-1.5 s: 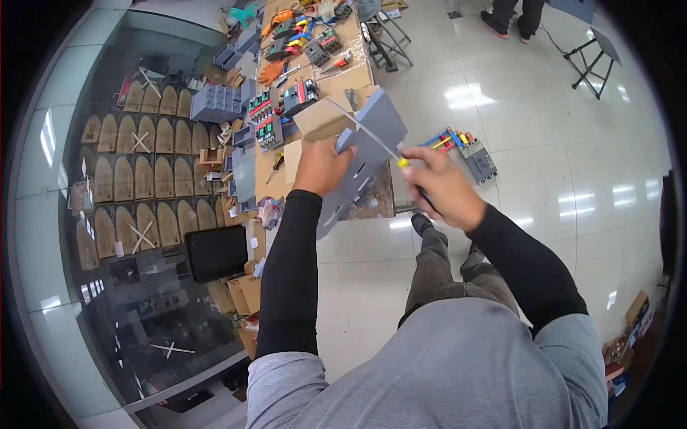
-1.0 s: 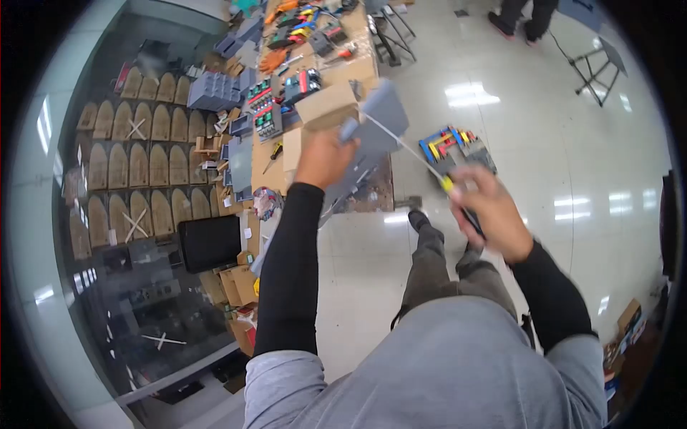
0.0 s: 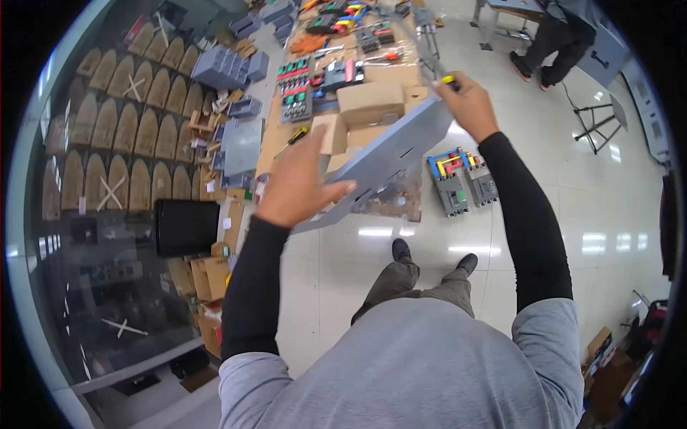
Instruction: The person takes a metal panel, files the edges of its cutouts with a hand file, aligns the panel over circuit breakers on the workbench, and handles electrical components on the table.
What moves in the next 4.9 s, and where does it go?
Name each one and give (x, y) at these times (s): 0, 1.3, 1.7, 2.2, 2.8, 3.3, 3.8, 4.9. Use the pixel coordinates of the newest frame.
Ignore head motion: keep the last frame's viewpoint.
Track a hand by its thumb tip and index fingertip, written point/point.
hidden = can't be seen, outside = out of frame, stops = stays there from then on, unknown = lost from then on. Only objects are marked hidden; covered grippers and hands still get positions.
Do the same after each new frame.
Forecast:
gray metal panel with cutouts: (389, 158) (394, 190) (391, 189) (389, 189) (391, 186) (396, 193) (406, 186) (400, 190)
hand file with yellow-black handle: (433, 62) (374, 265) (351, 244) (360, 251) (338, 241) (352, 271) (352, 252) (347, 234)
left hand: (347, 184)/(327, 133) (338, 239)/(325, 232) (332, 234)/(317, 227) (328, 231)/(316, 224) (330, 233)/(316, 225) (330, 234)/(321, 227) (338, 236)/(325, 232) (337, 232)/(323, 226)
right hand: (435, 84)/(445, 81) (391, 293)/(396, 283) (371, 274)/(381, 269) (371, 272)/(380, 264) (355, 259)/(358, 264) (366, 282)/(364, 299) (371, 267)/(370, 287) (368, 265)/(379, 256)

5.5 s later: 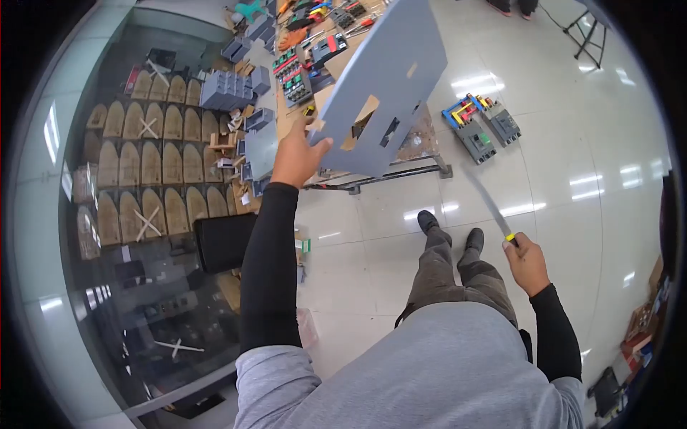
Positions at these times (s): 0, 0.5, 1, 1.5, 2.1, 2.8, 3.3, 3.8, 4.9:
gray metal panel with cutouts: (384, 84) (402, 77) (385, 79) (380, 85) stops
hand file with yellow-black handle: (499, 219) (422, 237) (436, 183) (394, 186) (379, 172) (426, 206) (357, 156) (386, 175) (395, 180)
left hand: (327, 140)/(312, 121) (344, 113)/(328, 99) (345, 106)/(335, 114) (346, 113)/(330, 121) (347, 113)/(331, 121) (343, 109)/(328, 118) (347, 115)/(332, 117) (346, 111)/(331, 120) (347, 111)/(335, 115)
right hand: (507, 244)/(514, 250) (466, 315)/(468, 299) (453, 209)/(457, 208) (409, 201)/(416, 215) (390, 185)/(402, 201) (432, 218)/(440, 233) (362, 169)/(376, 182) (388, 181)/(400, 197) (401, 188)/(413, 207)

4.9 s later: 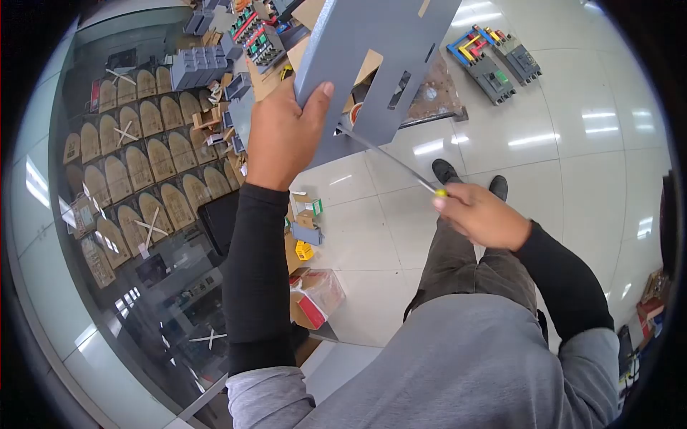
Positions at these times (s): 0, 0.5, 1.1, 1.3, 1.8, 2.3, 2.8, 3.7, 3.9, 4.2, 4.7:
gray metal panel with cutouts: (381, 38) (393, 12) (402, 2) (405, 1) (406, 4) (403, 7) (393, 18) (399, 23) (410, 21) (404, 20) (404, 26)
hand file with yellow-black handle: (419, 177) (417, 122) (408, 73) (440, 89) (420, 73) (468, 109) (410, 141) (402, 170) (411, 172) (487, 170) (427, 131)
left hand: (330, 87)/(313, 93) (328, 86)/(310, 67) (348, 33)/(332, 39) (354, 24)/(336, 31) (359, 29)/(340, 41) (359, 32)/(340, 42) (348, 27)/(328, 37) (359, 33)/(331, 44) (363, 29)/(338, 41) (357, 29)/(335, 37) (363, 30)/(334, 44)
right hand: (429, 193)/(445, 212) (442, 128)/(427, 145) (433, 81)/(421, 98) (453, 103)/(451, 118) (435, 81)/(435, 104) (483, 115)/(478, 137) (430, 152)/(425, 166) (415, 188)/(428, 207) (427, 184)/(438, 205) (504, 192)/(508, 207) (441, 145)/(444, 150)

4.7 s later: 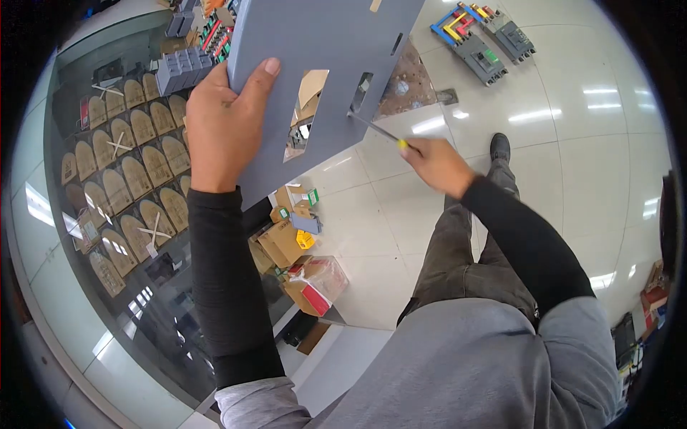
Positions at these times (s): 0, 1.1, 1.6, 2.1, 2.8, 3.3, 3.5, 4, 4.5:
gray metal panel with cutouts: (327, 38) (331, 34) (330, 32) (329, 19) (332, 19) (337, 19) (338, 14) (346, 24) (354, 17)
hand file with yellow-black handle: (390, 136) (383, 129) (400, 141) (416, 139) (434, 115) (427, 112) (414, 108) (501, 141) (468, 104)
left hand: (273, 61)/(255, 77) (280, 60)/(266, 72) (282, 62)/(267, 75) (275, 61)/(263, 76) (272, 63)/(260, 73) (275, 62)/(263, 72) (269, 76)/(258, 85) (263, 59)/(250, 52) (302, 8)/(289, 22)
right hand: (406, 152)/(411, 155) (401, 135)/(397, 154) (414, 144)/(404, 165) (439, 143)/(432, 163) (452, 118)/(448, 141) (446, 116)/(440, 136) (434, 117)/(431, 140) (521, 168)/(515, 179) (499, 131)/(493, 140)

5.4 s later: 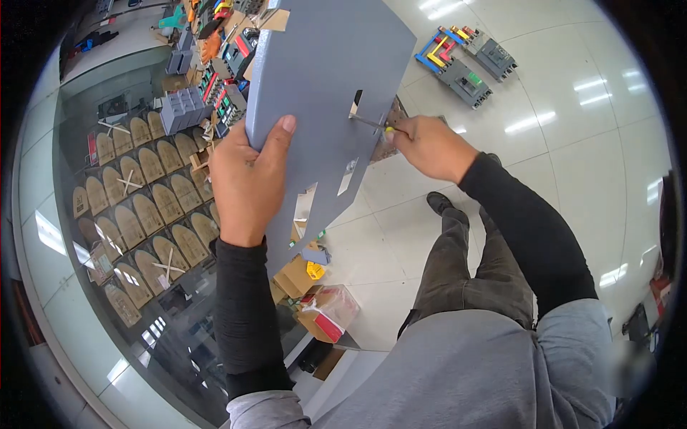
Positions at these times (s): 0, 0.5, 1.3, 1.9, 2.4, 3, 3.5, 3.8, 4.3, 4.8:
gray metal panel with cutouts: (322, 120) (325, 120) (343, 108) (342, 110) (337, 105) (337, 105) (331, 103) (331, 104) (332, 104) (326, 114)
hand file with yellow-black handle: (379, 127) (420, 149) (414, 121) (393, 108) (431, 133) (382, 109) (409, 124) (402, 115) (414, 150) (481, 176)
left hand: (291, 121)/(278, 127) (298, 124)/(284, 136) (305, 126)/(290, 137) (303, 129)/(287, 136) (299, 125)/(286, 134) (300, 128)/(286, 137) (292, 122)/(280, 131) (294, 121)/(282, 132) (298, 124)/(284, 132) (289, 124)/(276, 133)
right hand: (403, 140)/(411, 147) (430, 157)/(438, 166) (430, 134)/(432, 145) (416, 120)/(420, 123) (451, 135)/(442, 156) (405, 117)/(395, 133) (438, 131)/(426, 154) (427, 121)/(416, 146) (430, 154)/(419, 177) (501, 196)/(495, 206)

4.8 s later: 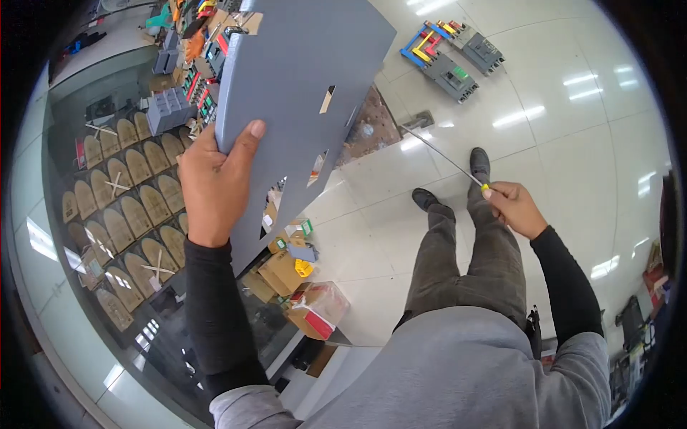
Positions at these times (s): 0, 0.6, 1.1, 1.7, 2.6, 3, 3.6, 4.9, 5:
gray metal panel with cutouts: (297, 113) (335, 146) (333, 180) (354, 187) (353, 178) (359, 171) (364, 156) stops
hand file with yellow-black handle: (464, 171) (450, 210) (420, 204) (414, 204) (397, 181) (395, 175) (426, 193) (426, 179) (415, 154)
left hand: (259, 125)/(249, 133) (303, 151)/(275, 133) (280, 183)/(265, 159) (301, 199)/(278, 178) (300, 195)/(278, 175) stops
right hand: (485, 191)/(480, 201) (463, 236)/(467, 227) (428, 230)/(434, 222) (422, 226)/(416, 226) (402, 195)/(397, 201) (399, 193)/(393, 195) (426, 212)/(421, 212) (425, 196)/(432, 193) (419, 176)/(425, 173)

